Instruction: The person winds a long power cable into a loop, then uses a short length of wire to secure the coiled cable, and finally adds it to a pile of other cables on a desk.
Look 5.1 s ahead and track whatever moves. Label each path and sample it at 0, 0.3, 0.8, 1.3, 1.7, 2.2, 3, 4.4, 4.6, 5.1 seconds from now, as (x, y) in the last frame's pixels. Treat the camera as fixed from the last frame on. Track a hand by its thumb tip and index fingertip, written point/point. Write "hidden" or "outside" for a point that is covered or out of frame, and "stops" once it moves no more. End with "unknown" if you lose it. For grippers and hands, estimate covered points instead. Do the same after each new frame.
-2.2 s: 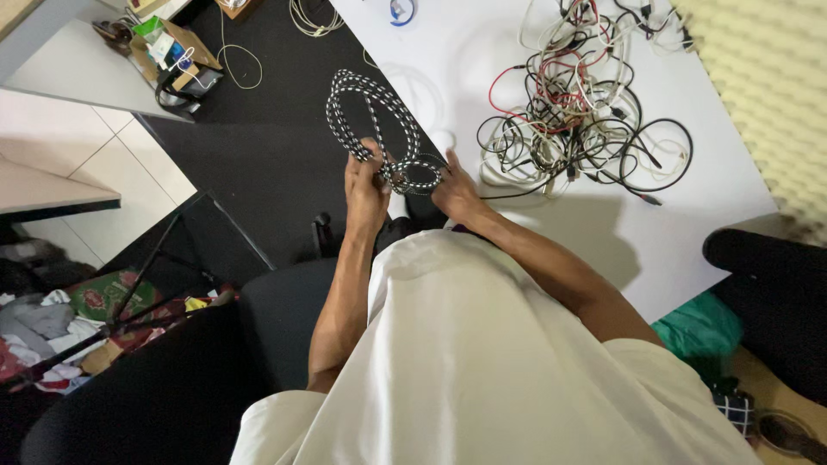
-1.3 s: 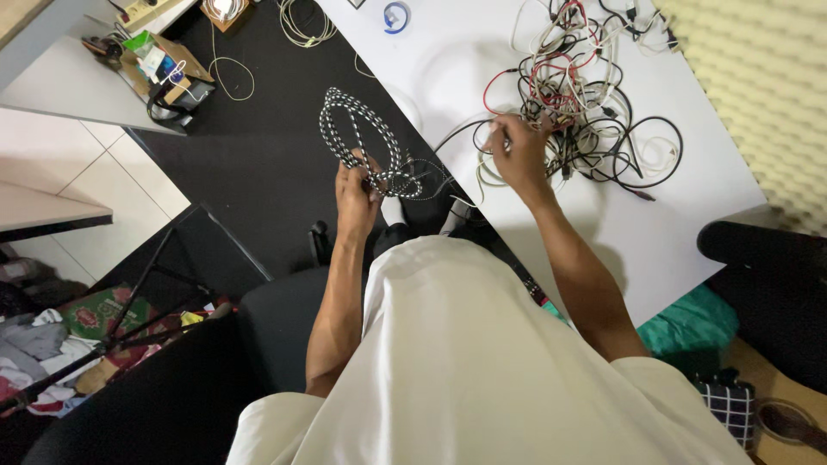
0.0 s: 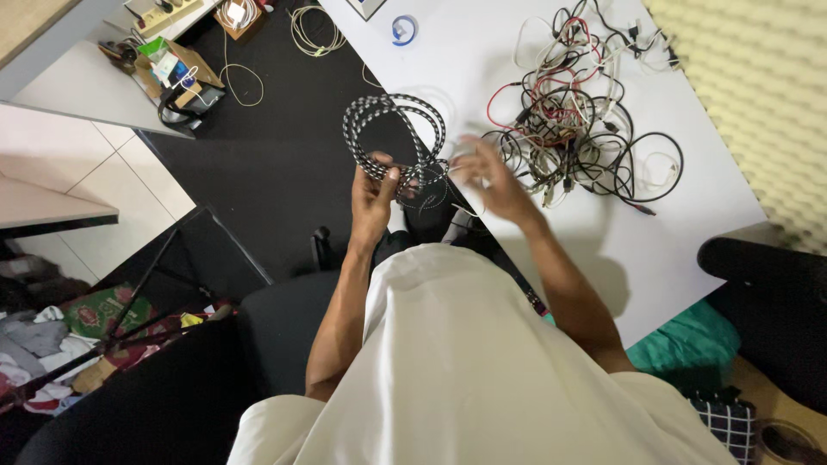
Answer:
black and white braided cable: (394, 139) (417, 143) (412, 163) (423, 160) (433, 162) (458, 164) (449, 164) (413, 177) (419, 170) (391, 124)
left hand: (394, 171)/(389, 159) (401, 168)/(400, 163) (375, 164)/(381, 152) (389, 164)/(395, 151) (434, 177)/(432, 151) (449, 184)/(446, 164) (366, 175)/(377, 158) (406, 172)/(416, 162) (408, 174)/(410, 184) (353, 125)/(349, 116)
right hand: (457, 178)/(459, 140) (426, 179)/(424, 151) (427, 179)/(416, 168) (447, 160)/(440, 173) (456, 139)/(455, 153) (481, 114)/(446, 133) (476, 111)/(459, 119) (410, 182)/(436, 200) (414, 179)/(418, 175) (462, 159)/(451, 162)

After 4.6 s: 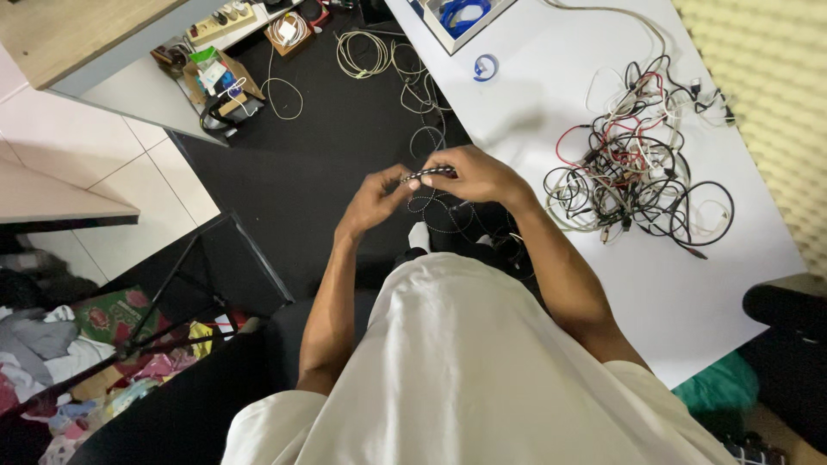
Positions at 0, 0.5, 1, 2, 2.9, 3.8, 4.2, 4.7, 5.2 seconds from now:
black and white braided cable: (426, 176) (408, 128) (432, 96) (396, 95) (379, 108) (401, 93) (454, 98) (457, 79) (451, 78)
left hand: (415, 180)/(415, 190) (374, 125)/(369, 116) (303, 131)/(302, 134) (386, 86)/(369, 99) (387, 140)/(401, 140) (373, 89)/(386, 89) (459, 106)/(450, 74) (397, 74)/(407, 71) (400, 101)/(408, 98)
right hand: (423, 184)/(426, 181) (472, 167)/(461, 169) (585, 83)/(576, 95) (407, 101)/(401, 89) (368, 79)/(383, 66) (454, 108)/(443, 114) (456, 106)/(451, 101) (517, 115)/(529, 127) (500, 84)/(493, 82)

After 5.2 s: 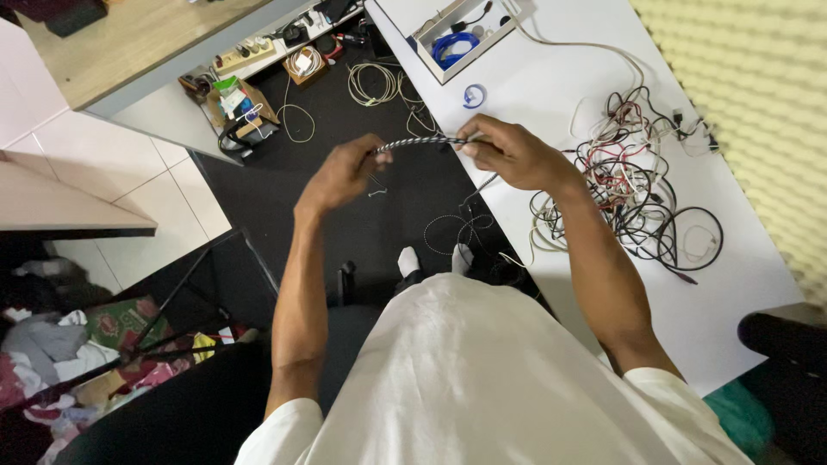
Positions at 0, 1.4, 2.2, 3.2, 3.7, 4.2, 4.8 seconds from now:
black and white braided cable: (421, 141) (414, 147) (367, 138) (416, 164) (400, 152) (382, 158) (421, 184)
left hand: (376, 157)/(383, 154) (410, 162)/(404, 156) (274, 97)/(289, 110) (409, 158)/(403, 161) (351, 129)/(347, 135) (298, 130)/(299, 135) (410, 183)/(408, 172)
right hand: (463, 150)/(458, 147) (438, 147)/(427, 147) (448, 180)/(430, 164) (427, 174)/(421, 183) (453, 186)/(442, 191) (462, 194)/(451, 192) (435, 189)/(427, 192)

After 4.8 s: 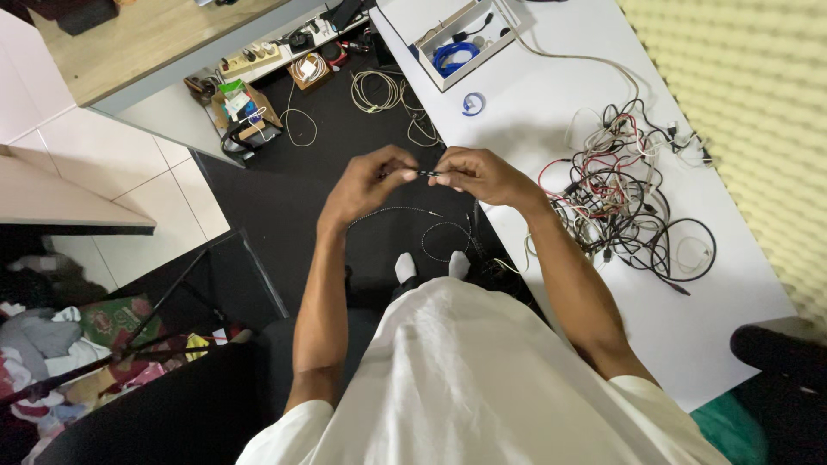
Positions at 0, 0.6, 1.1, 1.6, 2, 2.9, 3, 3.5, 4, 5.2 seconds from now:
black and white braided cable: (425, 174) (428, 153) (370, 145) (404, 157) (421, 163) (395, 143) (394, 142) (373, 132) (388, 134) (396, 125)
left hand: (414, 174)/(411, 162) (398, 133)/(396, 128) (288, 110)/(284, 112) (382, 178)/(374, 163) (420, 165)/(419, 155) (324, 90)/(322, 91) (311, 89)/(309, 92) (260, 105)/(257, 103) (339, 147)/(331, 145) (315, 97)/(326, 91)
right hand: (440, 179)/(432, 182) (451, 176)/(445, 184) (444, 186)/(436, 189) (439, 166)/(433, 164) (429, 165)/(425, 157) (459, 207)/(449, 210) (464, 200)/(458, 210) (471, 158)/(463, 176) (443, 144)/(433, 154) (465, 164)/(463, 179)

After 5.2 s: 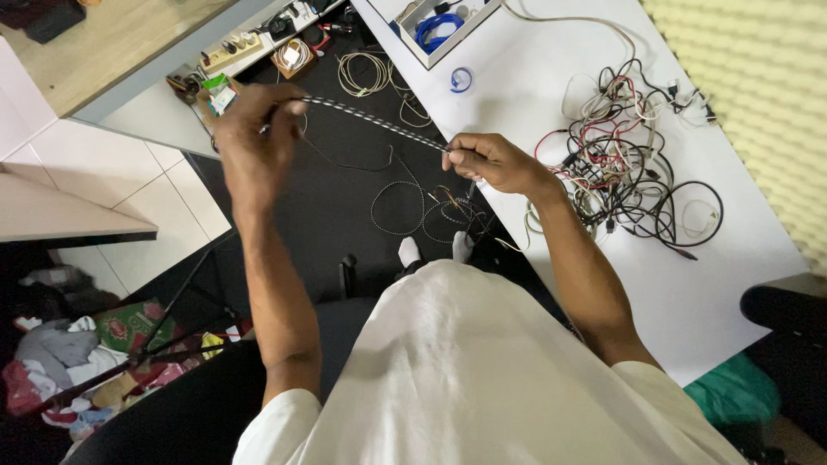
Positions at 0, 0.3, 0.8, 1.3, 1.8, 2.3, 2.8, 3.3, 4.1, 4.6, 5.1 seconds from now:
black and white braided cable: (377, 123) (362, 125) (373, 133) (422, 153) (437, 133) (376, 133) (374, 155) (422, 173) (395, 138) (388, 140) (404, 141)
gold cable: (452, 203) (452, 203) (452, 203) (452, 203) (452, 203) (452, 203) (452, 203) (439, 175) (423, 143) (434, 144) (430, 129)
left hand: (292, 100)/(302, 94) (257, 101)/(259, 97) (314, 133)/(309, 130) (412, 145)/(417, 137) (378, 112)/(394, 100) (244, 90)/(252, 86) (307, 163)/(303, 158) (404, 162)/(409, 150) (339, 121)/(342, 112) (323, 145)/(327, 140) (375, 163)/(366, 150)
right hand: (451, 158)/(451, 173) (453, 157)/(449, 170) (434, 146)/(425, 156) (424, 143)/(424, 156) (473, 173)/(471, 181) (461, 186)/(457, 188) (438, 175)/(430, 178) (418, 167)/(415, 167) (442, 168)/(440, 165) (442, 161)/(452, 146) (454, 130)/(460, 128)

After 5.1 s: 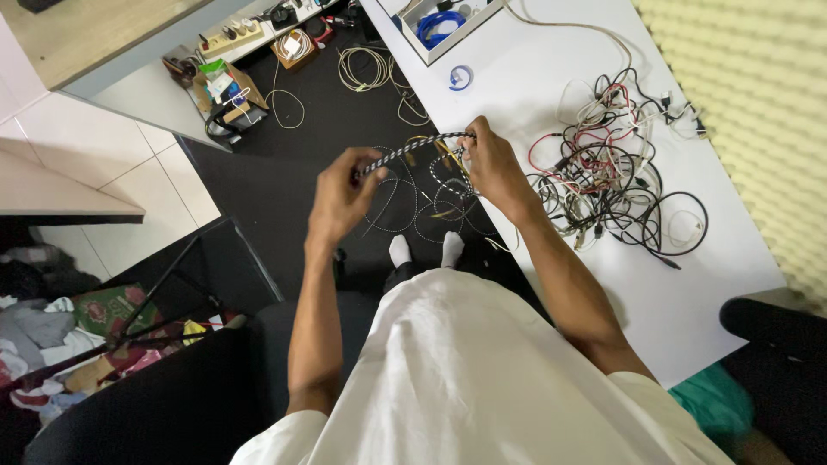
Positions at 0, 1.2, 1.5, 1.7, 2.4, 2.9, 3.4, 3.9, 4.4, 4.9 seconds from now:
black and white braided cable: (413, 147) (437, 191) (441, 193) (438, 202) stops
gold cable: (439, 147) (429, 144) (435, 145) (439, 150) (449, 176) (464, 110) (490, 58) (576, 63) (554, 107) (496, 151)
left hand: (383, 168)/(375, 153) (429, 177)/(430, 168) (423, 189)/(434, 167) (434, 185)/(435, 176) (435, 194)/(453, 180) (441, 203)/(452, 184) (429, 202)/(446, 181) (435, 196)/(443, 184) (424, 203)/(449, 181) (428, 210)/(462, 184)
right hand: (465, 141)/(471, 139) (459, 196)/(454, 184) (460, 196)/(460, 180) (469, 198)/(463, 179) (462, 170)/(459, 169) (487, 102)/(488, 112) outside/(610, 22) outside outside (520, 137)/(530, 138)

